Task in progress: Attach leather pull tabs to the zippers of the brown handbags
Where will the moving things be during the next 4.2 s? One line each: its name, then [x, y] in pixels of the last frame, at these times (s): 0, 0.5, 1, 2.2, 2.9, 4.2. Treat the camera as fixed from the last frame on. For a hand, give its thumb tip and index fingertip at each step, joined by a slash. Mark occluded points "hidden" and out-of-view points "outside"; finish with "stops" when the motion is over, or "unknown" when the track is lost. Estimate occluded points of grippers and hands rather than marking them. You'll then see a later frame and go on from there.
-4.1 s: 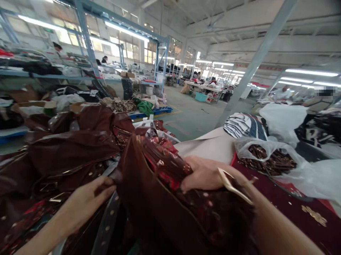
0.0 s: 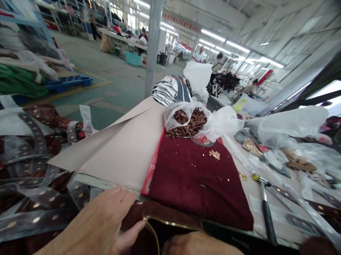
brown leather handbag with patterned lining: [165, 228] [161, 230] [158, 232] outside outside [146, 207]
brown leather pull tab: hidden hidden [201, 145] outside outside [200, 213]

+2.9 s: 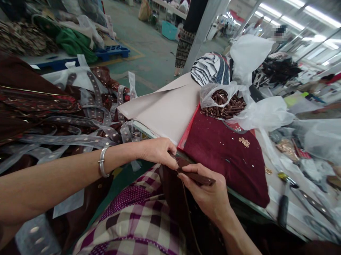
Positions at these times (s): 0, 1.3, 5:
brown leather handbag with patterned lining: [184, 209] [189, 150] hidden
brown leather pull tab: [198, 178] [229, 169] hidden
small hammer with yellow head and black grip: [285, 200] [285, 200] [296, 193]
left hand: [176, 168]/[168, 165] [199, 122]/[188, 121] unknown
right hand: [183, 175]/[182, 172] [224, 159]/[219, 161] [287, 200]/[290, 196]

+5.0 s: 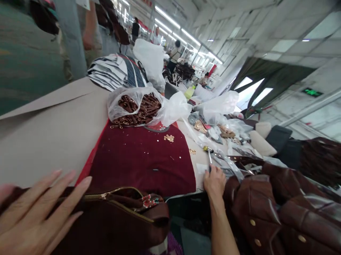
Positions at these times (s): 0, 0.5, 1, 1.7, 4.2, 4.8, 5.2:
brown leather handbag with patterned lining: hidden hidden outside hidden outside [148, 242] [137, 227]
right hand: [208, 171]/[209, 165] [191, 154]/[189, 155] unknown

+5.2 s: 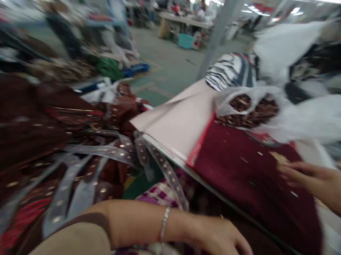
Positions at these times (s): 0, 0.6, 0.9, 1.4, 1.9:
brown leather handbag with patterned lining: [229, 216] outside outside outside outside
right hand: [203, 154]/[202, 151] outside outside outside outside

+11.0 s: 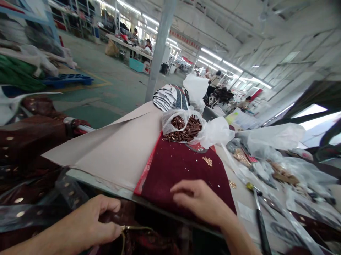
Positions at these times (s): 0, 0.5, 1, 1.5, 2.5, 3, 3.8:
brown leather handbag with patterned lining: [140, 232] [136, 254] outside outside outside outside outside
brown leather pull tab: hidden [176, 139] [177, 158] [158, 197] outside outside outside
right hand: [175, 200]/[168, 198] [175, 141]/[174, 140] [183, 164]/[182, 161] [168, 200]/[166, 196] outside/[141, 249] outside outside

